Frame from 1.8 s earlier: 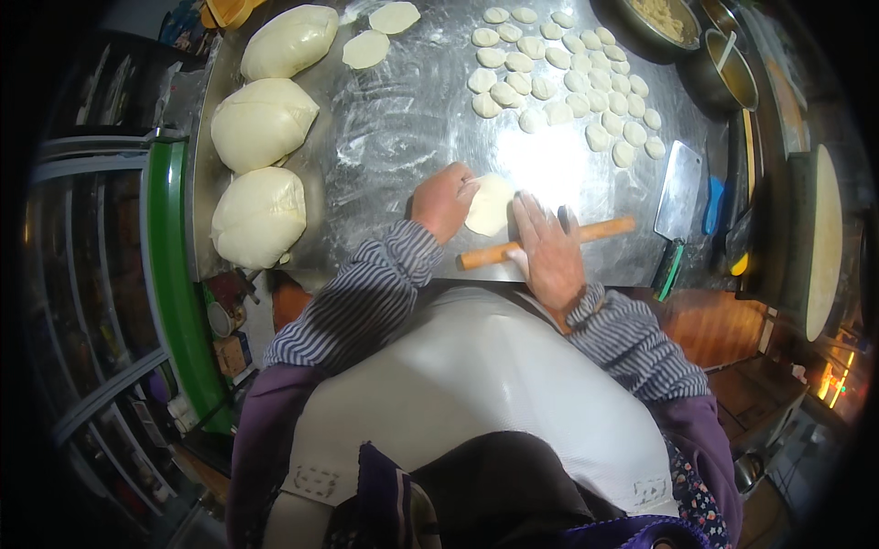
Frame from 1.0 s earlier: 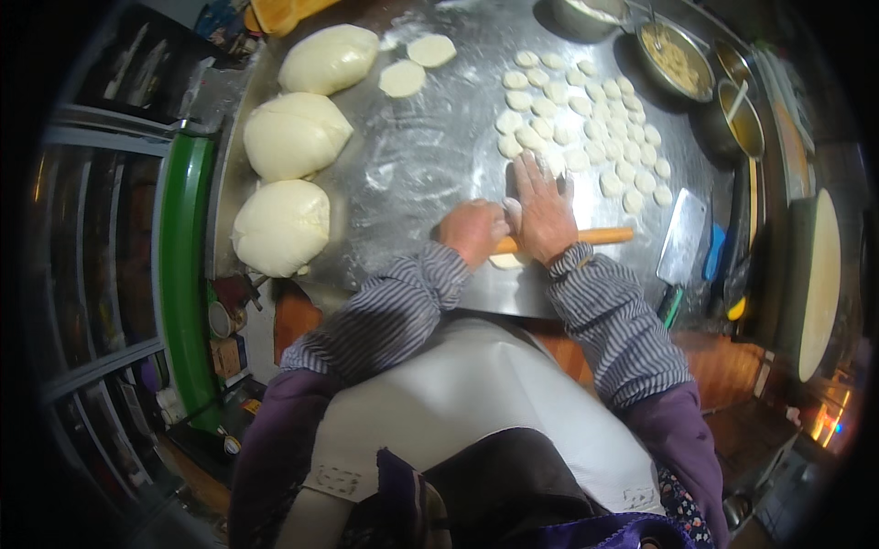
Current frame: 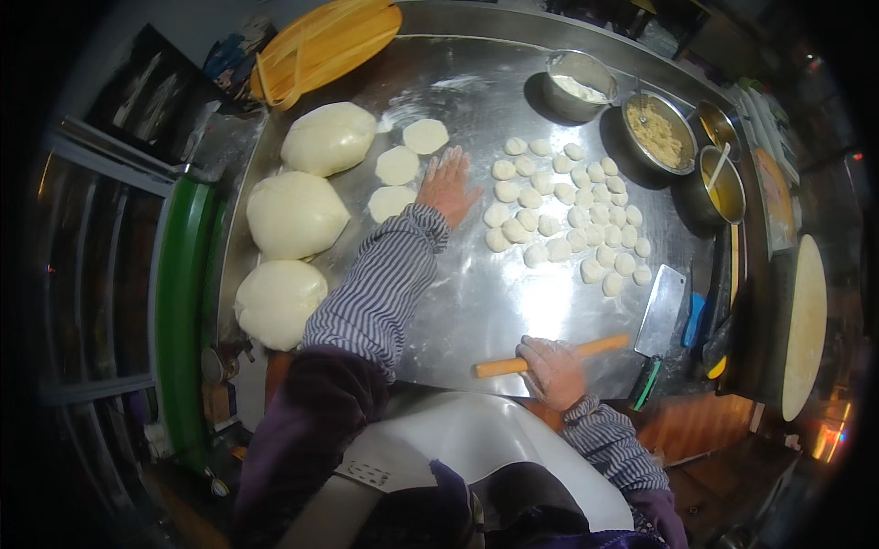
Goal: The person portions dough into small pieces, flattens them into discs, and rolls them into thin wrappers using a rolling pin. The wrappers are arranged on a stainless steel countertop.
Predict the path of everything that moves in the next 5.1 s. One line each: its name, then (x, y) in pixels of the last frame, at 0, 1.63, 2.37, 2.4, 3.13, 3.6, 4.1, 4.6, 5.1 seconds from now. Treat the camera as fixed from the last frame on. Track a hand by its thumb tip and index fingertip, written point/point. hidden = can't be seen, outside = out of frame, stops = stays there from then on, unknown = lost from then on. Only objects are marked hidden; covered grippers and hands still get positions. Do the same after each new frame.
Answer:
wooden rolling pin: (552, 355) (565, 356) (566, 331) (567, 325) (555, 353) (552, 351) (553, 341) (551, 333) (548, 327)
small dough disc: (504, 170) (540, 299) (524, 329) (525, 333) (517, 332) (511, 333) (508, 329) (500, 328) (497, 331)
left hand: (476, 186)/(463, 153) (531, 301)/(521, 290) (519, 323)/(513, 319) (521, 319)/(514, 315) (509, 321)/(504, 320) (503, 320)/(498, 316) (505, 326)/(496, 320) (500, 321)/(494, 316) (494, 319)/(489, 313)
right hand: (526, 373)/(523, 348) (540, 372)/(542, 341) (528, 307)/(548, 268) (528, 302)/(547, 263) (524, 345)/(542, 303) (520, 346)/(538, 303) (516, 331)/(532, 289) (511, 321)/(527, 278) (502, 315)/(521, 272)

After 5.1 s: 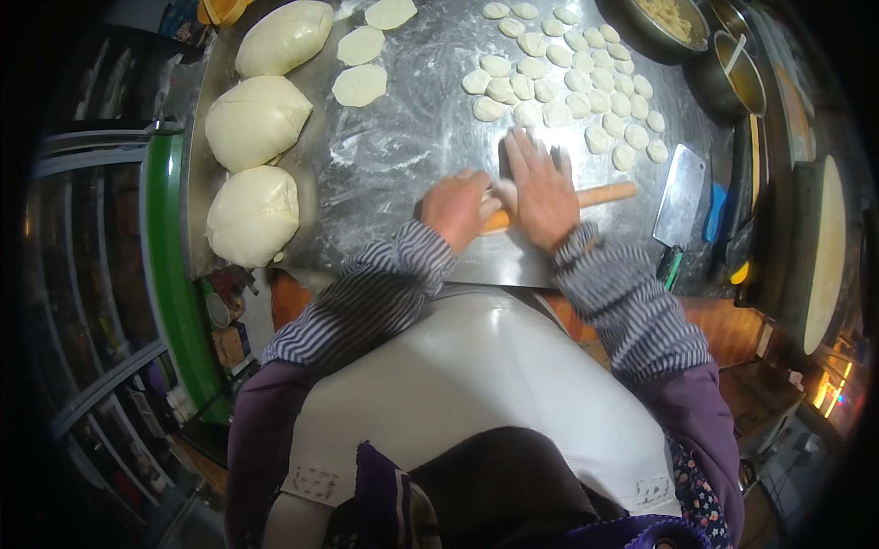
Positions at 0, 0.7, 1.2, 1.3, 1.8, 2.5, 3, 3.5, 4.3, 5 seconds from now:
wooden rolling pin: (552, 206) (545, 233) (544, 236) (545, 242) (543, 242) (552, 246) (572, 240) (572, 244) (577, 211) (565, 235)
small dough disc: (492, 210) (484, 212) (480, 212) (480, 208) (471, 204) (420, 181) (348, 143) stops
small dough disc: (477, 81) (477, 81) (477, 81) (477, 81) (477, 81) (477, 81) (477, 81) (421, 150) (531, 205) (522, 208)
left hand: (489, 199)/(483, 193) (485, 187)/(473, 184) (476, 188)/(467, 183) (471, 193)/(462, 188) (465, 194)/(453, 190) (414, 162)/(412, 159) (456, 113)/(452, 77) (422, 150)/(408, 141) (525, 204)/(517, 196) (516, 197)/(509, 192)
right hand: (497, 193)/(515, 143) (502, 232)/(518, 181) (504, 244)/(515, 191) (506, 254)/(517, 202) (501, 255)/(512, 203) (524, 271)/(516, 229) (544, 261)/(544, 224) (543, 263)/(542, 235) (539, 181)/(565, 139) (532, 223)/(550, 176)

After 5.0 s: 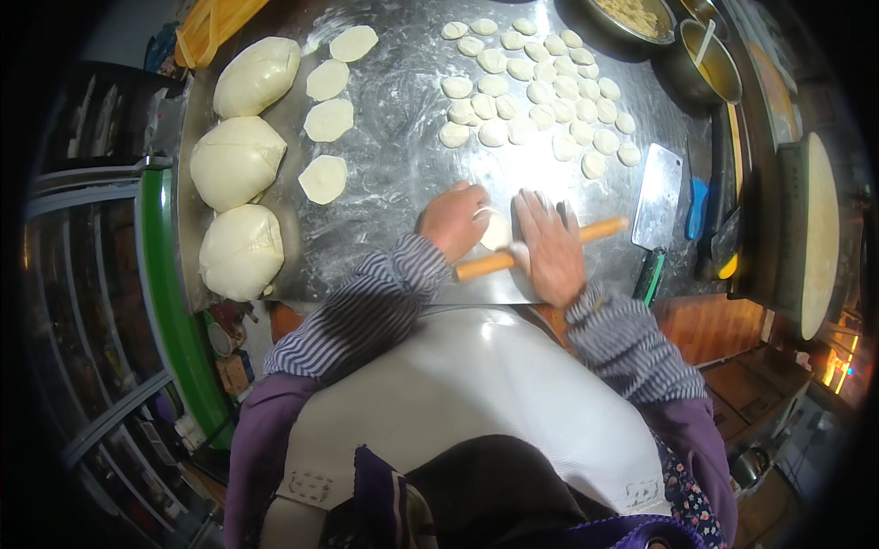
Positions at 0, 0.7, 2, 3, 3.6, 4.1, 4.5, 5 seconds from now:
wooden rolling pin: (541, 248) (537, 216) (528, 232) (521, 213) (516, 211) (511, 219) (526, 249) (530, 254)
small dough disc: (493, 228) (486, 235) (469, 221) (461, 232) (460, 237) (454, 230) (433, 142) (385, 13)
left hand: (490, 216)/(483, 211) (484, 216)/(478, 213) (467, 221)/(460, 215) (464, 212)/(456, 207) (461, 203)/(450, 200) (459, 214)/(448, 210) (429, 127)/(425, 123) (439, 35)/(428, 30)
right hand: (507, 239)/(522, 191) (485, 197)/(502, 150) (478, 223)/(492, 171) (465, 194)/(475, 144) (459, 193)/(471, 144) (462, 211)/(472, 159) (505, 278)/(492, 241) (504, 280)/(492, 243)

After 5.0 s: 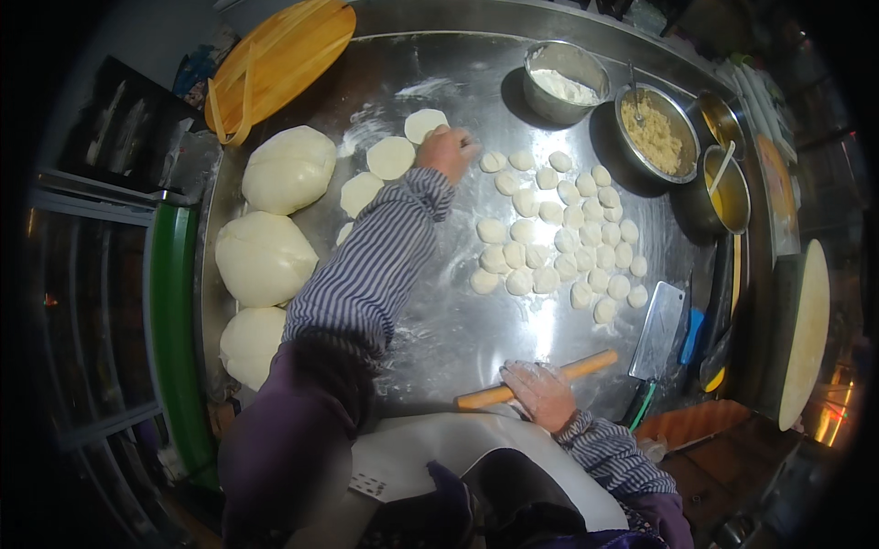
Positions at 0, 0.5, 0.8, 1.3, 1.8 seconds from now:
wooden rolling pin: (537, 382) (537, 378) (537, 376) (557, 348) (551, 351)
small dough disc: (493, 162) (418, 234) (490, 318) (506, 378) (503, 381)
left hand: (473, 151)/(463, 142) (422, 228)/(413, 215) (484, 304)/(475, 291) (503, 343)/(493, 339) (497, 350)/(491, 342)
right hand: (511, 402)/(505, 371) (510, 397)/(505, 368) (516, 393)/(511, 373) (518, 330)/(537, 289) (507, 340)/(530, 295)

